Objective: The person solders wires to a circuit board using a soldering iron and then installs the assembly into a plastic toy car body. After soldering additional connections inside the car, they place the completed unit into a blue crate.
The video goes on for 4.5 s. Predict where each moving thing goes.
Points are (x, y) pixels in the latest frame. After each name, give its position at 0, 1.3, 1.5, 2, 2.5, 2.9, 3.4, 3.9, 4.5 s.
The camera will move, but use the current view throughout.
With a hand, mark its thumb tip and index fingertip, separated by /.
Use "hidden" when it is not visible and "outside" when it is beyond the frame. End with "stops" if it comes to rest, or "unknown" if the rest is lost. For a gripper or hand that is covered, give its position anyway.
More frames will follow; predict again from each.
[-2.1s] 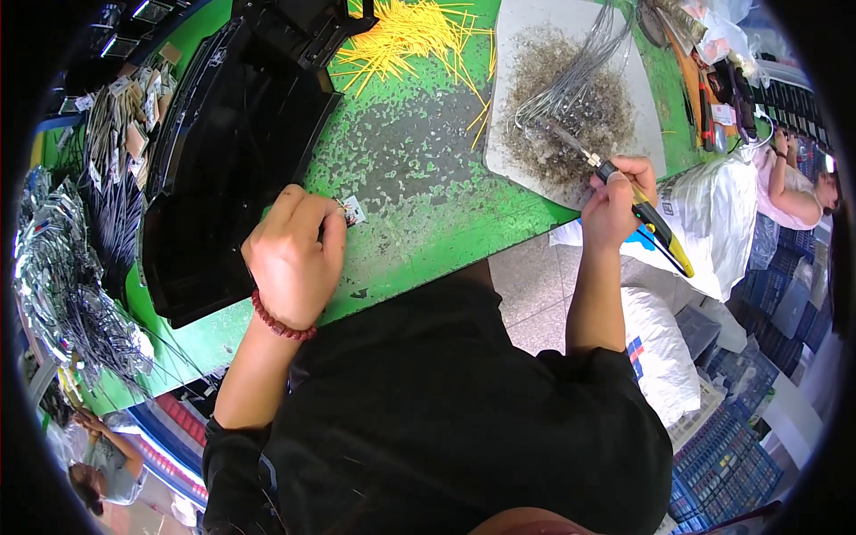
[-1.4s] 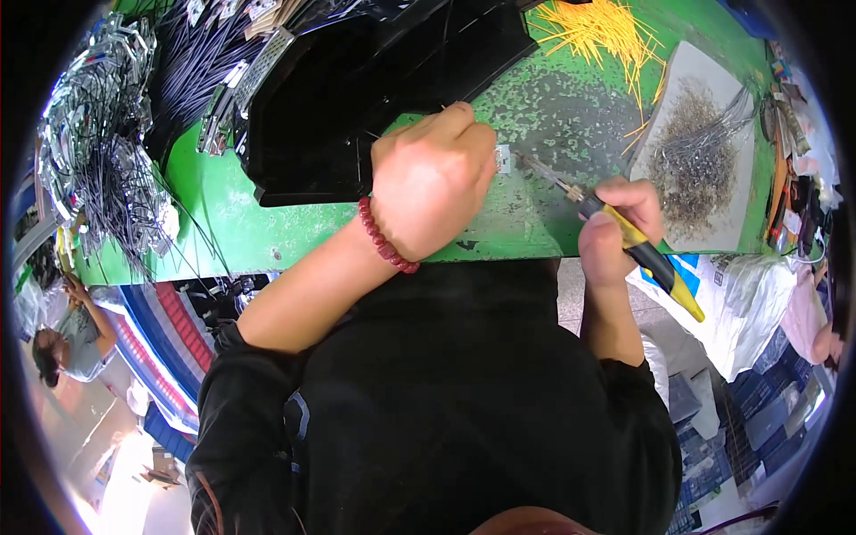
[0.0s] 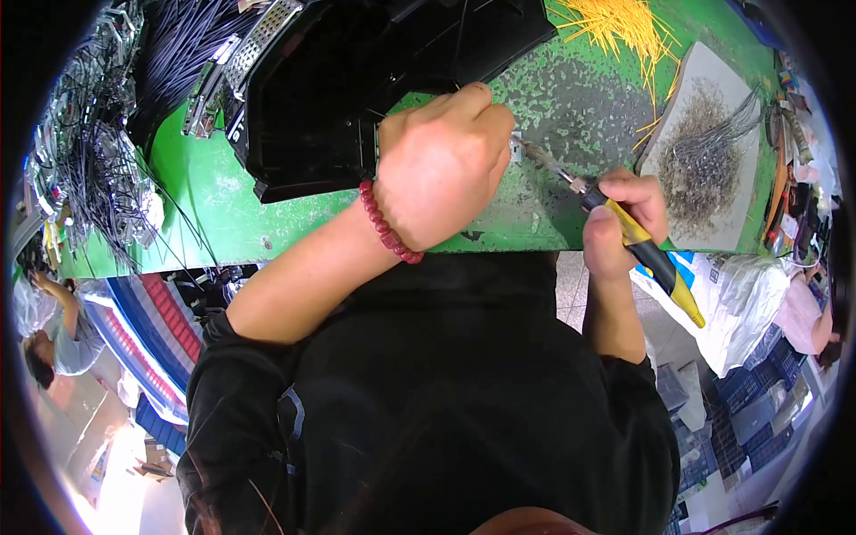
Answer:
yellow and black soldering iron: (619, 221) (625, 222) (624, 219) (623, 217) (616, 215) (666, 240) (721, 257) (716, 253) (707, 257)
left hand: (495, 130)/(487, 140) (482, 148)/(486, 151) (483, 148)/(489, 150) (483, 145)/(488, 150) (486, 141)/(487, 148) (489, 139)/(497, 143) (483, 137)/(491, 137) (483, 139)/(488, 138) (489, 136)/(486, 144)
right hand: (591, 212)/(604, 190) (599, 209)/(613, 190) (595, 208)/(607, 189) (594, 205)/(608, 188) (584, 204)/(599, 186) (649, 233)/(670, 203) (717, 236)/(721, 226) (706, 234)/(713, 231) (706, 247)/(718, 245)

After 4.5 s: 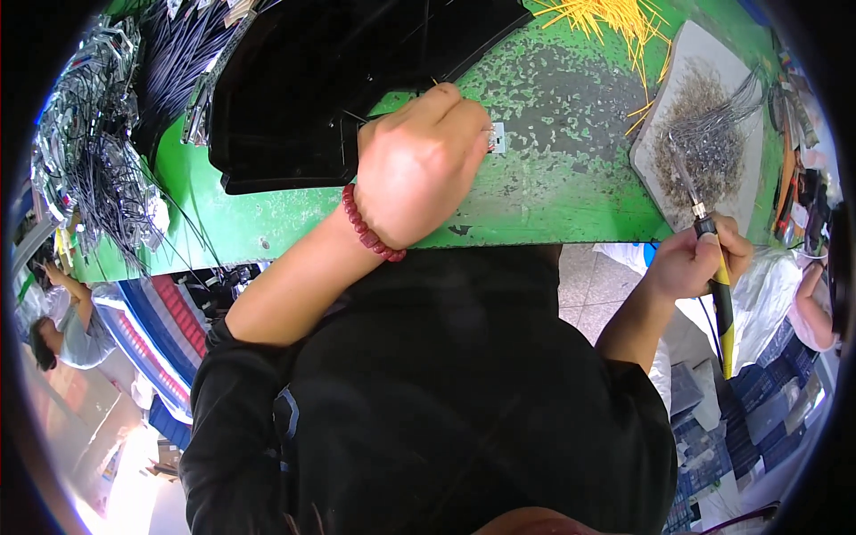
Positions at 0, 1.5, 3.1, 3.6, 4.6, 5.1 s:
yellow and black soldering iron: (713, 250) (607, 213) (603, 199) (572, 158) (553, 171) (591, 179)
small circuit board with black and yellow wires: (496, 138) (501, 137) (500, 136) (504, 143) (500, 118) (516, 121)
left hand: (475, 129)/(471, 136) (482, 124)/(468, 133) (480, 127)/(479, 127) (483, 146)/(488, 133) (460, 169)/(500, 149) (486, 159)/(486, 148)
right hand: (712, 239)/(724, 237) (573, 200)/(600, 183) (564, 161)/(577, 137) (527, 130)/(540, 105) (526, 140)/(523, 127) (517, 164)/(561, 114)

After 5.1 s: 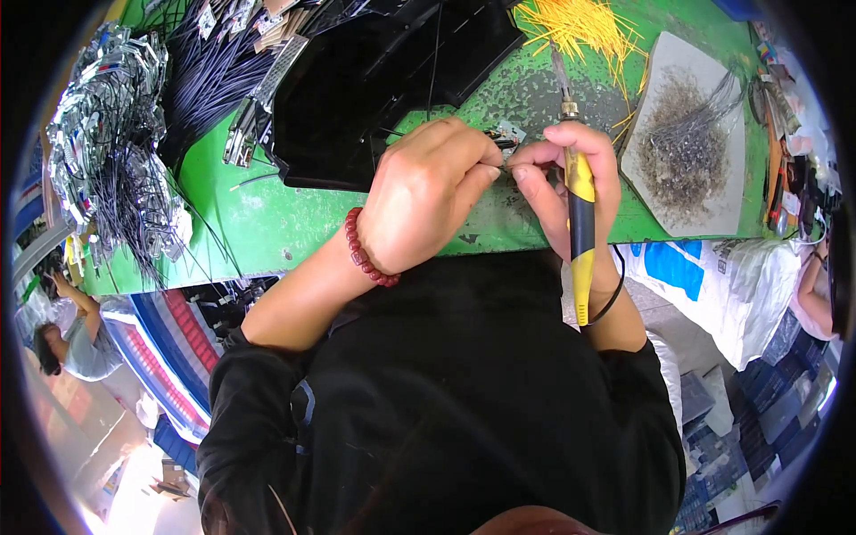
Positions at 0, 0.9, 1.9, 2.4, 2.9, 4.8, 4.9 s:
yellow and black soldering iron: (578, 181) (582, 173) (583, 179) (574, 185) (628, 212) (614, 234) (614, 234)
left hand: (486, 171)/(486, 161) (494, 166)/(488, 162) (500, 166)/(493, 166) (497, 167)/(490, 166) (493, 152)/(488, 152) stops
right hand: (513, 174)/(547, 127) (522, 169)/(558, 124) (517, 176)/(546, 135) (515, 168)/(543, 135) (636, 214)/(610, 151) (586, 221)/(603, 207) (586, 220)/(602, 206)

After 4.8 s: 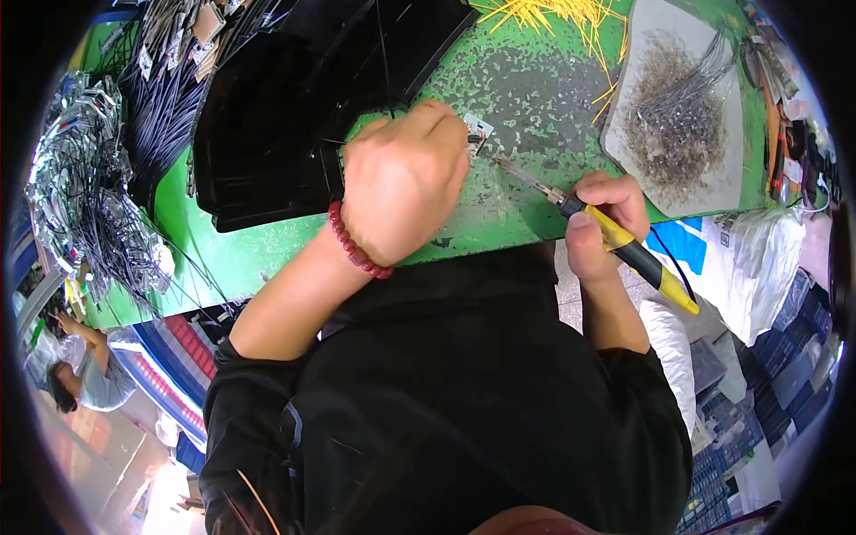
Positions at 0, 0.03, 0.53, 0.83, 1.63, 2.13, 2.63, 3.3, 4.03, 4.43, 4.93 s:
yellow and black soldering iron: (602, 227) (601, 227) (597, 224) (593, 219) (593, 202) (528, 159) (629, 242) (715, 169) (712, 253) (674, 261) (638, 215)
black plastic toy car body: (314, 94) (314, 94) (314, 94) (314, 94) (314, 94) (314, 94) (314, 94) (440, 8) (493, 28) (490, 26) (547, 6)
small circuit board with black and yellow wires: (476, 134) (476, 134) (480, 133) (480, 133) (477, 133) (445, 136) (341, 157) (615, 128) (646, 164) (618, 173) hidden
right hand: (569, 215)/(588, 197) (569, 215)/(587, 196) (561, 210)/(579, 195) (554, 207)/(575, 190) (558, 192)/(582, 132) (495, 162)/(482, 153) (390, 137)/outside (636, 118)/(687, 62) (673, 165)/(742, 169) (636, 177)/(700, 196) (605, 142)/(614, 109)

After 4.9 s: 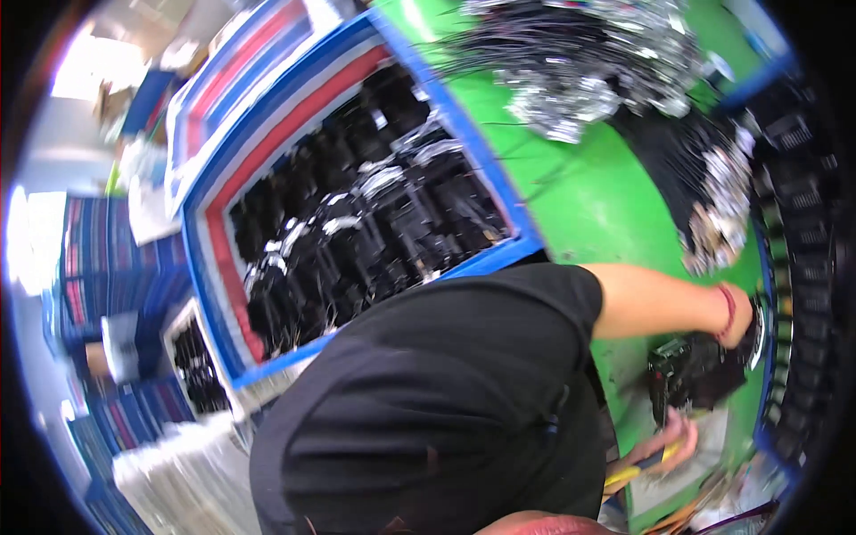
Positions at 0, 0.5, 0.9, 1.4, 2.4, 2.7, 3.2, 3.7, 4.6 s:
yellow and black soldering iron: (655, 457) (703, 422) (687, 435) (663, 437) (652, 433) (651, 424) (667, 410) (686, 395) (672, 446)
black plastic toy car body: (706, 364) (697, 235) (351, 152) (349, 151) (361, 132) (359, 131) hidden hidden hidden
small circuit board with black wire: hidden hidden hidden hidden hidden hidden hidden (667, 359) (655, 346)
left hand: (723, 340)/(722, 333) (673, 178)/(673, 166) (334, 125)/(338, 100) (336, 120)/(347, 120) (346, 151)/(340, 135) (321, 112)/(300, 107) (705, 195)/(725, 197) (655, 355)/(666, 360) (692, 337)/(698, 335)
right hand: (682, 426)/(691, 422) (703, 380)/(721, 373) (702, 399)/(717, 395) (678, 400)/(695, 398) (667, 396)/(683, 394) (661, 397)/(674, 393) (668, 384)/(678, 380) (676, 373)/(694, 366) (676, 423)/(688, 417)

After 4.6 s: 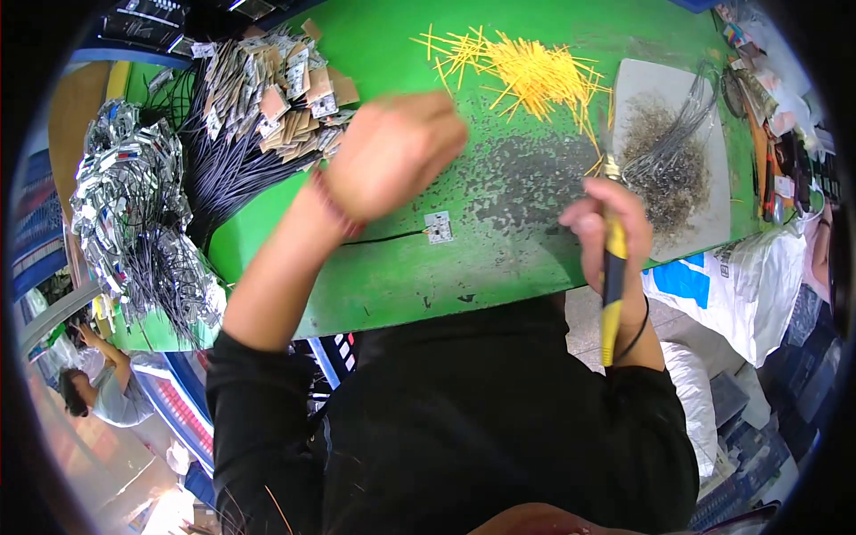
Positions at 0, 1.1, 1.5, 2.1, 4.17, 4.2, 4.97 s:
yellow and black soldering iron: (614, 234) (688, 249) (694, 246) (569, 274) (588, 273) (580, 273) (538, 278)
short yellow wire: hidden (448, 128) (458, 146) (423, 239) (427, 241) (426, 243) hidden
left hand: (450, 148)/(447, 139) (426, 134)/(427, 128) (448, 140)/(451, 132) (415, 245)/(410, 244) (420, 243)/(412, 240) (418, 250)/(412, 248) (423, 239)/(419, 243)
right hand: (577, 216)/(584, 183) (680, 229)/(681, 218) (689, 232)/(691, 220) (543, 266)/(549, 249) (565, 267)/(572, 246) (555, 270)/(564, 248) (507, 272)/(525, 255)

